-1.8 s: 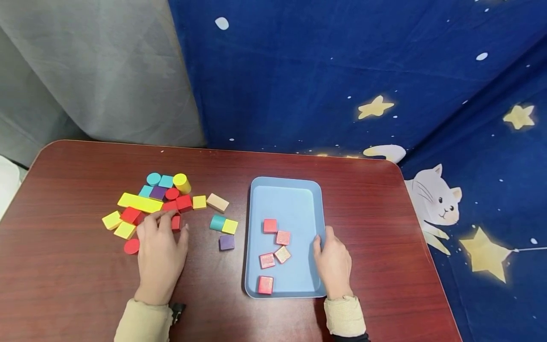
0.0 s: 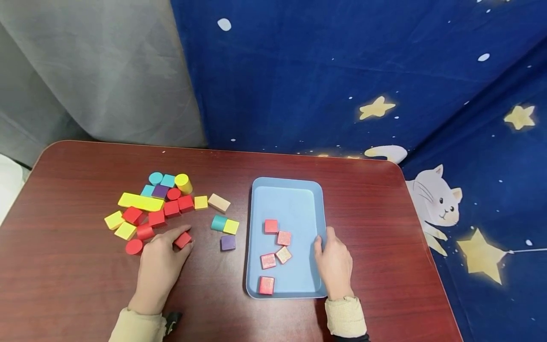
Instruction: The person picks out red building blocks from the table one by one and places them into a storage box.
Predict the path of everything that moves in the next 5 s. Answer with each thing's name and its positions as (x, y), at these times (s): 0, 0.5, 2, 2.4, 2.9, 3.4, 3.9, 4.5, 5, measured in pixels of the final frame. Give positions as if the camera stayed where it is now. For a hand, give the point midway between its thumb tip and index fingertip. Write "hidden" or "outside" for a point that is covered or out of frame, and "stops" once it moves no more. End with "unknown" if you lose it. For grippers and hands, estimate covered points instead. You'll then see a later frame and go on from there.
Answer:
red cube block: (183, 240) (184, 244) (246, 247) (262, 246) (264, 245) (267, 242) (269, 240) stops
left hand: (184, 237) (184, 243) (244, 251) (261, 250) (263, 247) (265, 245) (267, 243) stops

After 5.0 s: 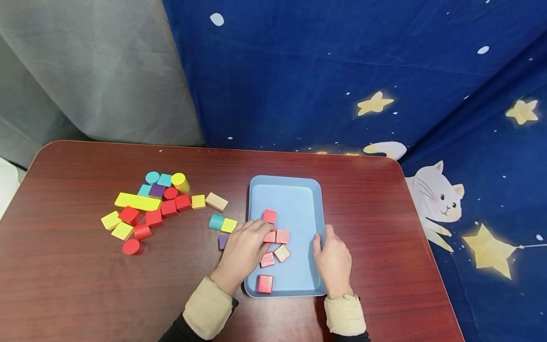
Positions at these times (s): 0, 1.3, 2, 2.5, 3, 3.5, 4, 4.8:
left hand: (268, 239) (258, 240) (225, 240) (183, 228) (158, 225) (151, 221) (150, 220) (156, 224)

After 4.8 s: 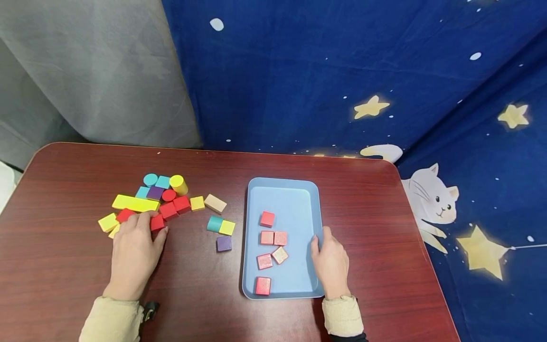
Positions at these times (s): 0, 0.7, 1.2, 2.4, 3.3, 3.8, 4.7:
red cube block: (156, 222) (158, 226) (161, 229) (242, 259) (260, 256) (265, 254) (266, 249)
left hand: (154, 226) (156, 228) (162, 230) (242, 263) (260, 260) (264, 260) (265, 253)

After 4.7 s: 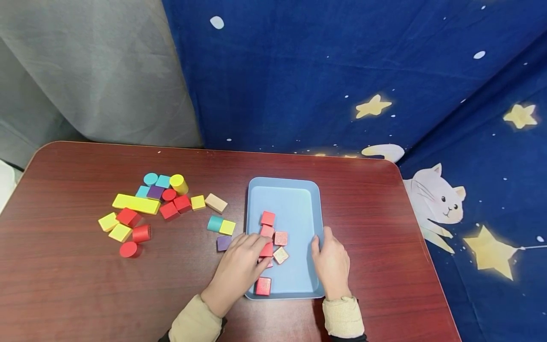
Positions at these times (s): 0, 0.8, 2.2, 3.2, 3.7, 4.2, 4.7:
red cube block: (267, 232) (267, 225) (267, 216) (267, 210) stops
red cube block: (267, 249) (268, 242) (269, 236) (268, 233) stops
left hand: (265, 253) (266, 245) (266, 237) (267, 236) (250, 240) (214, 251) (166, 258)
right hand: (315, 237) (315, 236) (314, 232) (314, 225) stops

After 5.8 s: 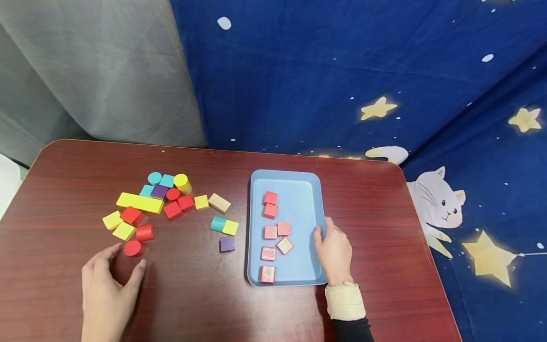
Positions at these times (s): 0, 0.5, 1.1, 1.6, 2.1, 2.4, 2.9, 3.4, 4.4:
red cylinder block: (133, 248) (133, 248) (136, 250) (142, 252) (155, 251) (168, 250) (203, 243) (221, 243) (250, 231)
left hand: (122, 257) (126, 250) (133, 251) (140, 252) (152, 252) (166, 251) (201, 244) (220, 246) (248, 233)

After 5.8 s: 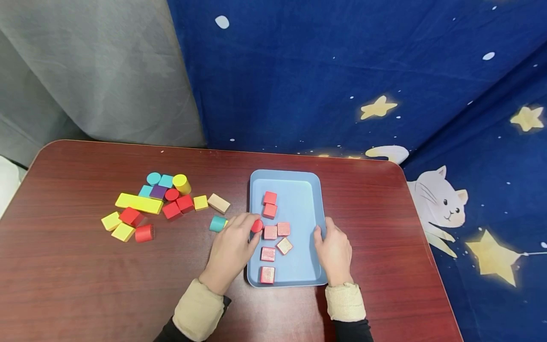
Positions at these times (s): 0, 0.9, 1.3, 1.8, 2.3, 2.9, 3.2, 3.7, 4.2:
left hand: (254, 228) (258, 224) (258, 222) (258, 223) (257, 229) (236, 230) (221, 234) (177, 234) (161, 237)

